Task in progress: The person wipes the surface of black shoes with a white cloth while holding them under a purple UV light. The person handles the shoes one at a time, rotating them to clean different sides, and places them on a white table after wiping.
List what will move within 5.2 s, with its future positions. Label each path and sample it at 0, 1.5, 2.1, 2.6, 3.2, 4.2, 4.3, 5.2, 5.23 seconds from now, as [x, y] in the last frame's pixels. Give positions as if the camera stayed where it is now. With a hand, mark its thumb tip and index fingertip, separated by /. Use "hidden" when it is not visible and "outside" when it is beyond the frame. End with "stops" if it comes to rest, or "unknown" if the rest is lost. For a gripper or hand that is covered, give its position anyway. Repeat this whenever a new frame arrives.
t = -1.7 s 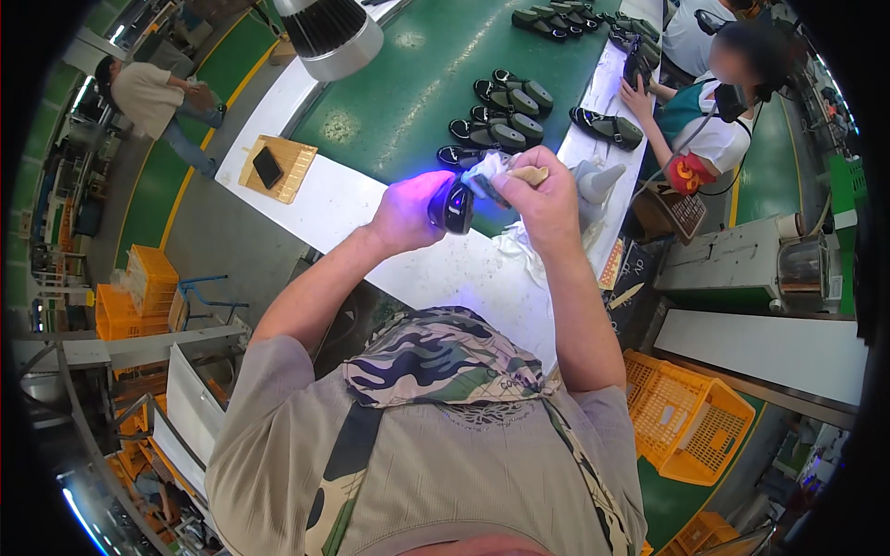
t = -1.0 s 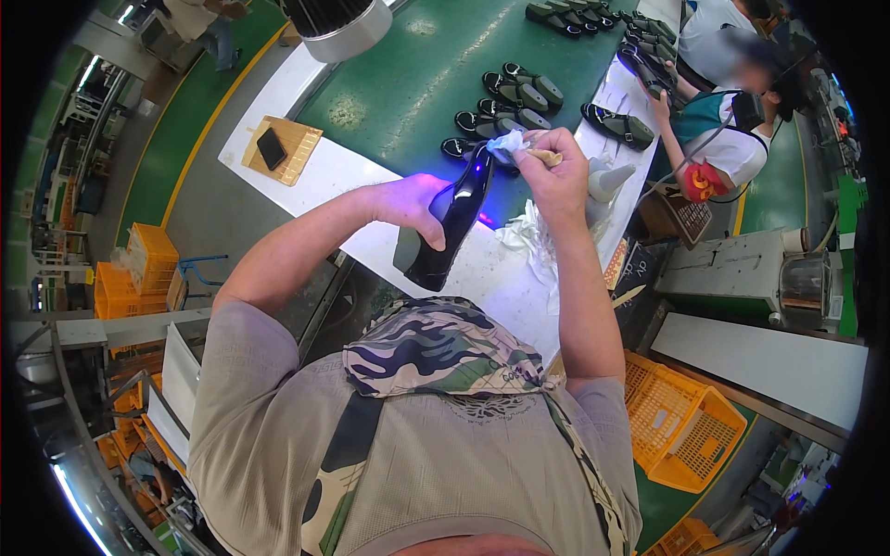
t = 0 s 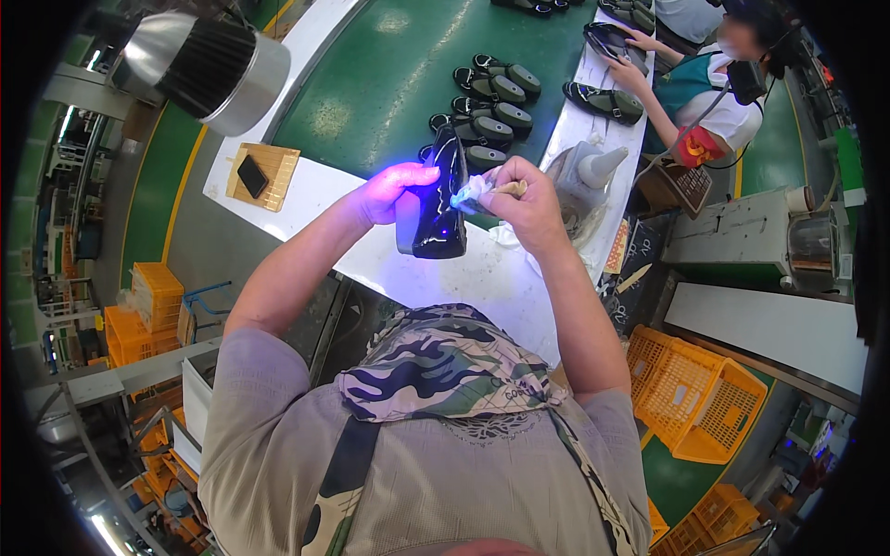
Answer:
small brush with white cloth: [480, 193] [511, 206] [523, 206] [453, 202] [340, 232] [365, 250] [403, 251] [569, 285] [565, 286]
black shoe on green last: [437, 195] [438, 196] [401, 224] [301, 278] [186, 453] [256, 517] hidden hidden hidden
black shoe on green last: [473, 156] [473, 156] [473, 156] [473, 156] [473, 156] [473, 156] [473, 156] [449, 153] [447, 154]
left hand: [434, 169]/[454, 180] [416, 177]/[441, 165] [389, 223]/[396, 201] [289, 287]/[295, 266] [186, 444]/[189, 444] [236, 382]/[236, 376] [279, 309]/[287, 300] [462, 141]/[466, 147] [463, 142]/[466, 148]
right hand: [483, 198]/[499, 192] [516, 200]/[526, 199] [532, 202]/[538, 200] [461, 192]/[459, 189] [342, 217]/[338, 218] [373, 238]/[382, 241] [414, 240]/[421, 243] [584, 283]/[589, 285] [583, 284]/[587, 286]

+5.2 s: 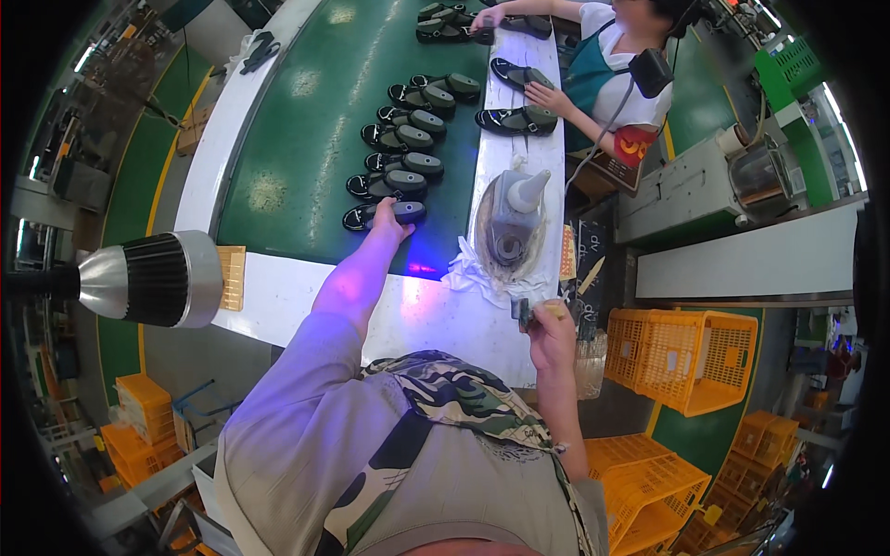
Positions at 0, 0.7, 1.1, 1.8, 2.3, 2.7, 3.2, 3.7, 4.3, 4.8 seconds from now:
small brush with white cloth: [526, 313] [453, 253] [345, 235] [349, 263] [391, 230] [393, 225] [384, 251] [413, 267] [443, 267] [441, 272]
black shoe on green last: [384, 214] [343, 253] [296, 323] [329, 303] [357, 294] [350, 300] [349, 275] [369, 262] [378, 270] [355, 292]
left hand: [396, 198]/[401, 202] [362, 273]/[358, 240] [305, 296]/[296, 278] [331, 283]/[323, 259] [349, 328]/[366, 281] [354, 318]/[375, 274] [347, 267]/[369, 252] [356, 244]/[376, 244] [352, 258]/[378, 236] [364, 304]/[343, 270]
right hand: [541, 306]/[546, 306] [459, 251]/[470, 249] [353, 238]/[361, 231] [357, 266]/[364, 252] [394, 233]/[406, 224] [398, 229]/[411, 223] [393, 257]/[405, 248] [421, 272]/[435, 267] [450, 266]/[461, 260] [447, 269]/[457, 262]

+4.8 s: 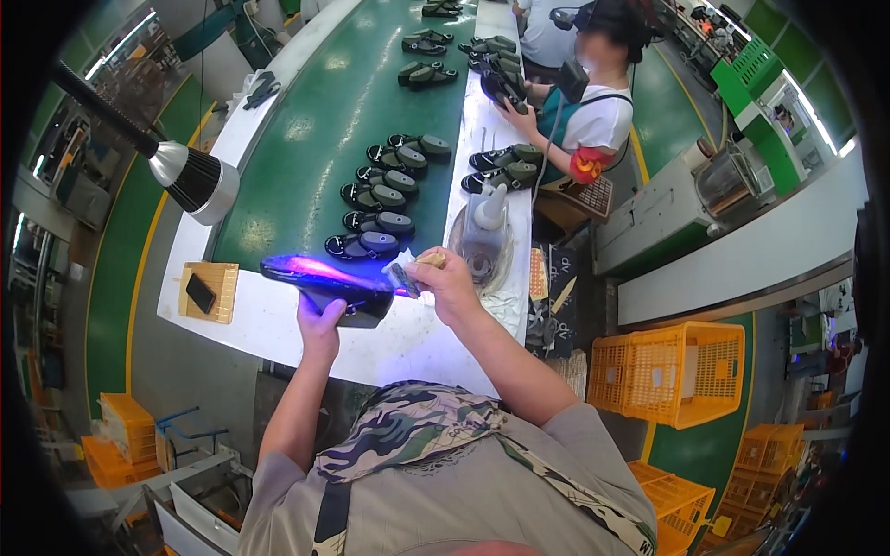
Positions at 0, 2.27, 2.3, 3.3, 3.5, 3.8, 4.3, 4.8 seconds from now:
small brush with white cloth: [405, 271] [488, 317] [492, 319] [464, 288] [458, 279] [429, 252] [347, 230] [339, 247]
black shoe on green last: [362, 246] [354, 260] [357, 257] [358, 240] [337, 243] [313, 256] [278, 302] [292, 300]
left hand: [338, 303]/[320, 275] [354, 246]/[374, 252] [356, 244]/[377, 249] [362, 250]/[374, 248] [336, 257]/[357, 250] [326, 271]/[329, 242] [316, 288]/[296, 261] [329, 284]/[313, 257]
right hand: [410, 267]/[419, 263] [496, 308]/[502, 310] [500, 312]/[505, 315] [473, 283]/[481, 284] [463, 275]/[472, 276] [435, 243]/[445, 243] [350, 230]/[363, 220] [348, 243]/[355, 235]

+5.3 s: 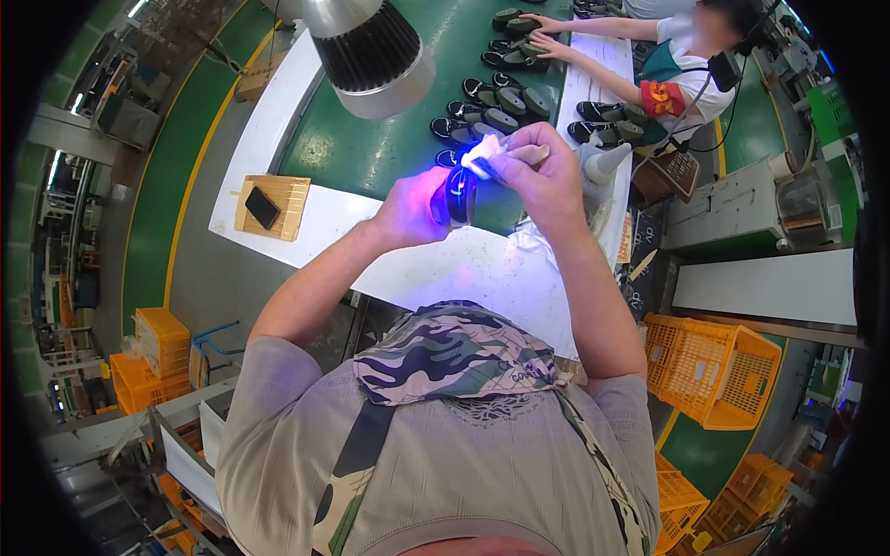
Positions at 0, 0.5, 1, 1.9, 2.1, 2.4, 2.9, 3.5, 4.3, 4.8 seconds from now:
small brush with white cloth: [489, 156] [483, 150] [469, 190] [501, 230] [496, 237] [460, 242] [384, 229] [371, 251] [481, 196] [541, 233]
black shoe on green last: [456, 197] [443, 219] [438, 214] [424, 233] [410, 245] [369, 262] [232, 331] [181, 515] hidden hidden
left hand: [458, 223]/[458, 188] [441, 253]/[463, 218] [437, 231]/[451, 209] [410, 230]/[424, 210] [409, 248]/[411, 222] [400, 267]/[381, 244] [250, 334]/[229, 321] [180, 508]/[180, 499] [169, 458]/[164, 461] [442, 190]/[459, 212]
right hand: [496, 158]/[509, 152] [490, 154]/[505, 144] [477, 196]/[489, 186] [507, 228]/[516, 221] [500, 233]/[509, 225] [465, 236]/[474, 225] [385, 223]/[391, 216] [372, 239]/[381, 232] [485, 186]/[489, 192] [548, 229]/[552, 235]

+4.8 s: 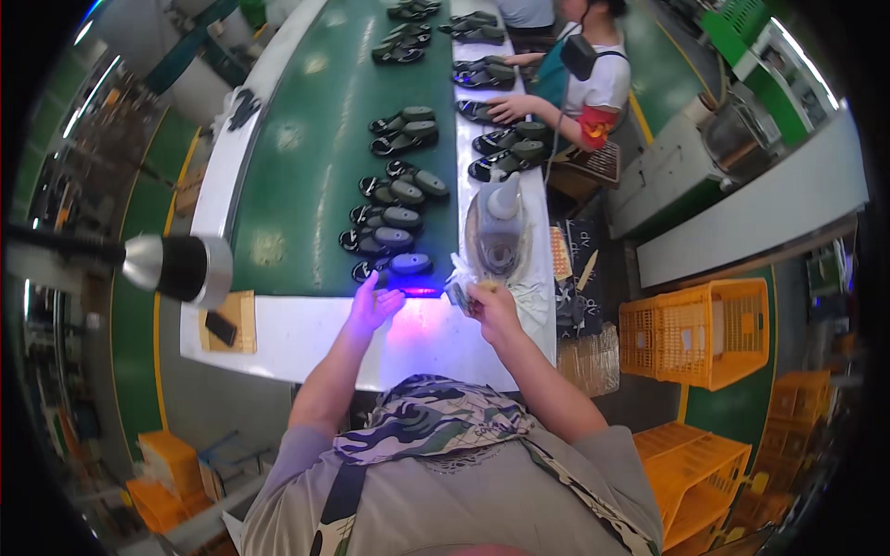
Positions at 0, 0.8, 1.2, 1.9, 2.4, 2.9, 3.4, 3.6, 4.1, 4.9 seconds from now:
small brush with white cloth: [462, 289] [502, 282] [503, 283] [399, 236] [364, 257] [372, 283] [379, 253] [378, 251] [373, 285] [425, 297]
black shoe on green last: [392, 268] [395, 237] [373, 247] [318, 329] [321, 363] [350, 336] [350, 337] [347, 340] [337, 332] [358, 308]
left hand: [368, 273]/[391, 287] [401, 225]/[408, 228] [379, 261]/[392, 251] [348, 303]/[331, 273] [343, 320]/[332, 301] [365, 319]/[353, 289] [371, 360]/[373, 312] [368, 361]/[374, 311] [354, 325]/[368, 298] [343, 292]/[362, 274]
right hand: [467, 283]/[474, 287] [509, 274]/[511, 278] [508, 276]/[514, 279] [404, 230]/[416, 227] [369, 260]/[377, 250] [378, 285]/[386, 270] [387, 258]/[399, 246] [385, 257]/[398, 246] [381, 291]/[394, 279] [433, 299]/[444, 288]

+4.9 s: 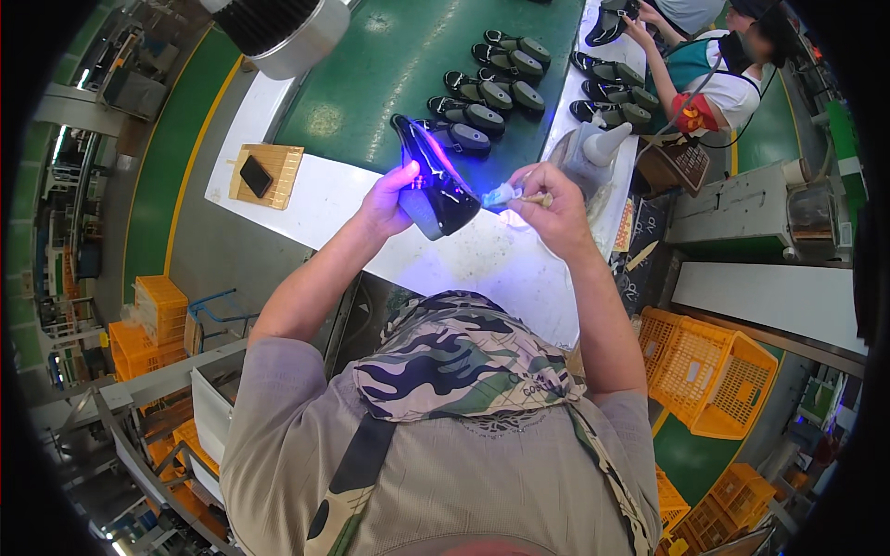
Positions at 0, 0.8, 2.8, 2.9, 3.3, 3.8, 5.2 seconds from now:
small brush with white cloth: [505, 197] [524, 114] [391, 220] [410, 215] [494, 208] [537, 219] hidden
black shoe on green last: [434, 178] [418, 197] hidden hidden hidden hidden hidden
black shoe on green last: [458, 136] [458, 136] [458, 136] [458, 136] [458, 136] [449, 154] [461, 147]
left hand: [413, 162]/[438, 154] [430, 216]/[416, 178] unknown
right hand: [512, 203]/[528, 196] [538, 109]/[540, 112] [399, 207]/[397, 213] [418, 201]/[417, 209] [505, 198]/[505, 205] [550, 218]/[547, 217] unknown

